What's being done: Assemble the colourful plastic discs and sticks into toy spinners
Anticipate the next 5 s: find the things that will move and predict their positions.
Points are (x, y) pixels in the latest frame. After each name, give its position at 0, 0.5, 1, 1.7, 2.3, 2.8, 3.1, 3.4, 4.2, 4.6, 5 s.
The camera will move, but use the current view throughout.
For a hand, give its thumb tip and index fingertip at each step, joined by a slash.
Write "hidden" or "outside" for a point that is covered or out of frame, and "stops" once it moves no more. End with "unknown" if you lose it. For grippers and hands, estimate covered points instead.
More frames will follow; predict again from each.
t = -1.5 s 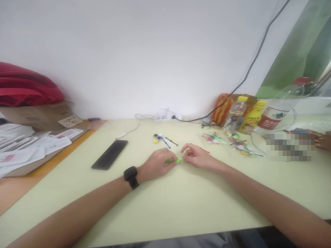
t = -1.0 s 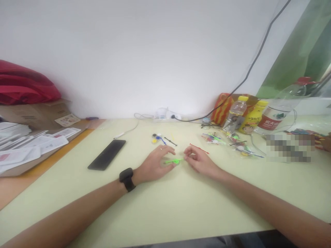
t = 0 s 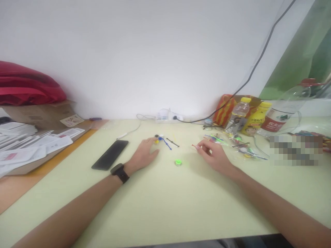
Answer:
green plastic spinner: (178, 163) (178, 163) (178, 163) (178, 163) (178, 163) (178, 163) (187, 163) (197, 156) (200, 153) stops
blue plastic disc: (160, 138) (160, 138) (163, 146) (159, 150) (157, 156) (157, 156) (159, 157) (174, 162) (178, 163) stops
blue plastic stick: (167, 144) (167, 144) (167, 144) (165, 150) (161, 154) (162, 154) (164, 155) (181, 162) (187, 169) (181, 159) (180, 158)
left hand: (158, 150)/(160, 140) (157, 149)/(159, 140) (162, 150)/(166, 146) (164, 152)/(169, 150) (160, 153)/(162, 156) (161, 153)/(164, 155) (165, 155)/(165, 157) (174, 166)/(179, 159) (174, 165)/(178, 157) (172, 157)/(177, 151) (171, 158)/(175, 159)
right hand: (197, 148)/(199, 153) (194, 155)/(194, 158) (193, 159)/(194, 162) (193, 160)/(193, 163) (192, 161)/(188, 160) (185, 183)/(176, 165) (187, 171)/(183, 164) (194, 158)/(196, 159) (190, 164)/(188, 167) (189, 160)/(187, 163) (186, 161)/(183, 162)

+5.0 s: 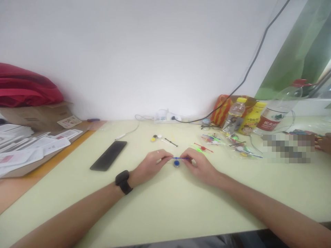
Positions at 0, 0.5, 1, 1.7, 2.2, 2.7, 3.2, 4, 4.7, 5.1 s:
blue plastic stick: (178, 158) (178, 161) (179, 163) (179, 166) stops
white plastic stick: hidden hidden hidden hidden hidden hidden (168, 145) (160, 140) (158, 139) (156, 140)
left hand: (170, 158)/(174, 159) (170, 160)/(176, 163) (172, 166)/(180, 165) (168, 155)/(171, 150) (166, 154)/(170, 150) (159, 152)/(166, 144) (163, 154)/(167, 145) (157, 145)/(158, 147) (152, 145)/(158, 142) (155, 147)/(157, 141)
right hand: (184, 160)/(181, 162) (186, 163)/(183, 166) (187, 164)/(184, 167) (191, 146)/(190, 153) (189, 148)/(191, 157) (188, 149)/(191, 158) (188, 151)/(191, 159) (188, 152)/(191, 160) (188, 154)/(190, 161) (187, 154)/(190, 162)

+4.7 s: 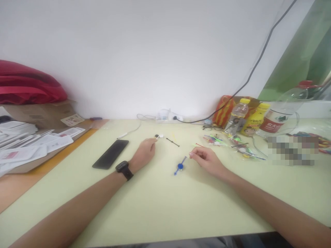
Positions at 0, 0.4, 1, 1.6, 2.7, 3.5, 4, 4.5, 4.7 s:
white plastic disc: (161, 136) (161, 136) (162, 138) (166, 148) (174, 161) (177, 164) stops
white plastic stick: (160, 138) (158, 139) (160, 140) (162, 147) (176, 156) (181, 161) (182, 164) (183, 166) (181, 168)
left hand: (154, 144)/(160, 142) (157, 146)/(159, 141) (157, 146)/(159, 144) (158, 148)/(155, 151) (169, 156)/(172, 158) (177, 164)/(179, 165) (178, 168)/(181, 167) (179, 173)/(182, 166) (176, 164)/(179, 155)
right hand: (190, 154)/(192, 161) (189, 154)/(192, 162) (190, 155)/(194, 162) (187, 165)/(186, 166) (186, 163)/(181, 155) (186, 161)/(186, 164) (192, 166)/(190, 170) (189, 164)/(188, 166) (189, 158)/(187, 156)

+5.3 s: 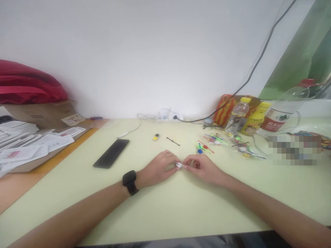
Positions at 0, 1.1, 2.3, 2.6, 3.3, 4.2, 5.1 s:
left hand: (180, 168)/(183, 166) (181, 162)/(181, 159) (182, 165)/(182, 163) stops
right hand: (184, 167)/(184, 169) (192, 159)/(192, 141) (185, 162)/(187, 163) (191, 162)/(190, 147) (189, 159)/(194, 159) (188, 162)/(193, 162) (198, 148)/(196, 156)

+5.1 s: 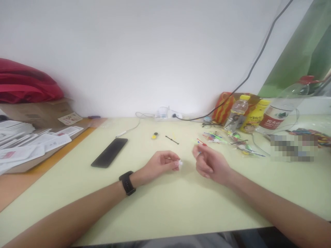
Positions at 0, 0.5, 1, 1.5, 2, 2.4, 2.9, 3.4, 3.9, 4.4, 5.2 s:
left hand: (181, 164)/(180, 163) (181, 162)/(181, 162) (179, 160)/(179, 159) (181, 163)/(181, 162) (181, 164)/(181, 163) (180, 165)/(181, 163) (177, 159)/(177, 157) (179, 160)/(178, 159) (181, 164)/(181, 161) (182, 168)/(183, 160) (183, 166)/(180, 169)
right hand: (196, 147)/(194, 154) (184, 164)/(182, 156) (189, 156)/(190, 156) (185, 160)/(194, 159) unknown

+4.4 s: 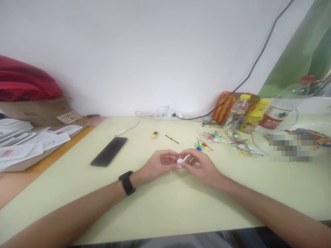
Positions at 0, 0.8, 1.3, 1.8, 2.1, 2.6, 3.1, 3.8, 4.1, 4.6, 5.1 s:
left hand: (182, 167)/(183, 159) (182, 165)/(180, 168) (183, 167)/(181, 162) (182, 166)/(178, 167) (182, 165)/(178, 166) (182, 165)/(180, 165) (182, 163)/(177, 165) (180, 162)/(180, 164) (181, 163)/(179, 164) (181, 162)/(179, 159) (155, 141)/(155, 135)
right hand: (182, 164)/(180, 158) (181, 165)/(182, 165) (181, 163)/(182, 163) (182, 165)/(182, 165) (181, 164)/(183, 165) (178, 166)/(184, 165) (178, 166)/(184, 165) (181, 162)/(180, 162) (181, 162)/(181, 165) (183, 163)/(182, 164) (183, 161)/(184, 163)

